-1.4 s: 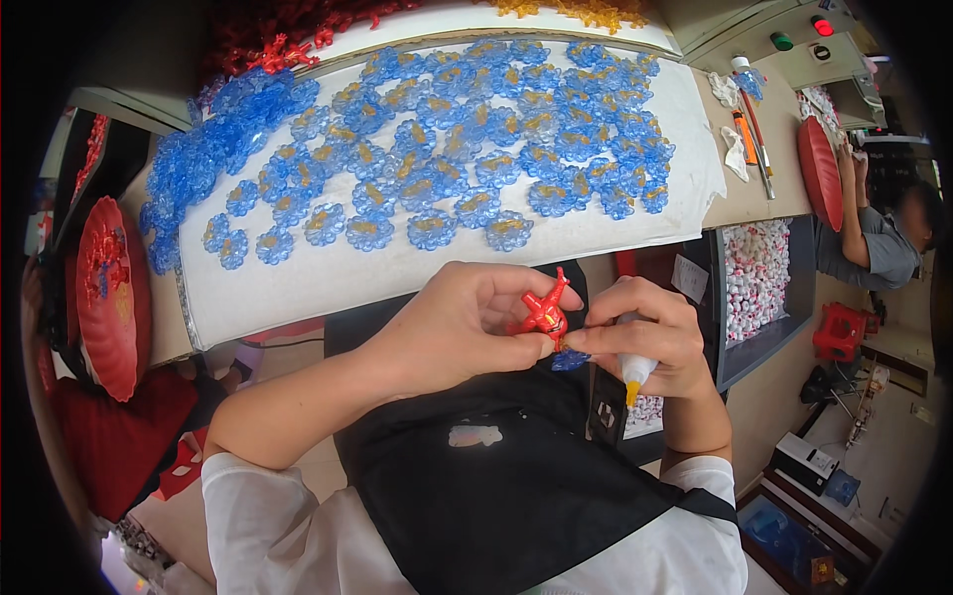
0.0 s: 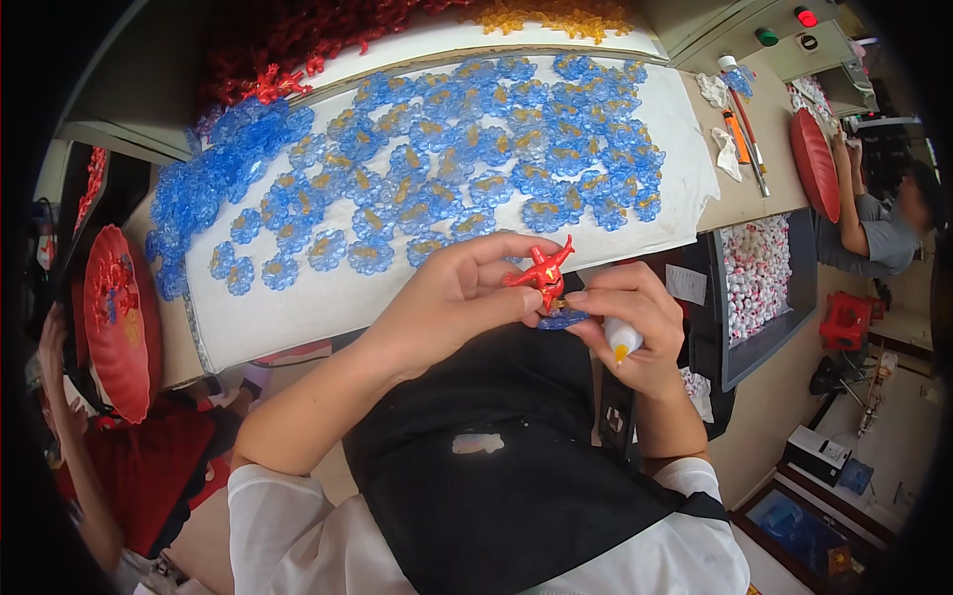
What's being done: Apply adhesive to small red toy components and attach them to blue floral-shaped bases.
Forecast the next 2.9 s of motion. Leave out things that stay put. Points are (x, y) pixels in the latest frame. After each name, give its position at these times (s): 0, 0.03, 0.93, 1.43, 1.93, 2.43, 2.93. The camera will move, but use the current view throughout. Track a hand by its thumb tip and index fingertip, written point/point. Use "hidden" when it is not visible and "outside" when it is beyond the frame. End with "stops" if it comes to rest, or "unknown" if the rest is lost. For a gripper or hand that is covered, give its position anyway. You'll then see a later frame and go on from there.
red toy figure: (545, 274) (546, 273) (541, 274) (538, 280) (540, 288) (554, 294) (520, 267)
blue flower-shaped base: (561, 318) (560, 318) (553, 319) (553, 326) (554, 333) (562, 337) (642, 287)
white glue bottle with yellow nozzle: (621, 335) (620, 336) (605, 347) (604, 354) (600, 369) (609, 371) (685, 328)
left hand: (542, 299)/(555, 248) (541, 299)/(554, 248) (533, 307)/(543, 252) (536, 308)/(543, 262) (538, 307)/(544, 276) (548, 311)/(557, 286) (512, 273)/(523, 249)
right hand: (566, 323)/(572, 296) (565, 322)/(572, 297) (563, 318)/(564, 298) (562, 320)/(564, 302) (564, 329)/(569, 319) (574, 333)/(580, 325) (653, 284)/(672, 276)

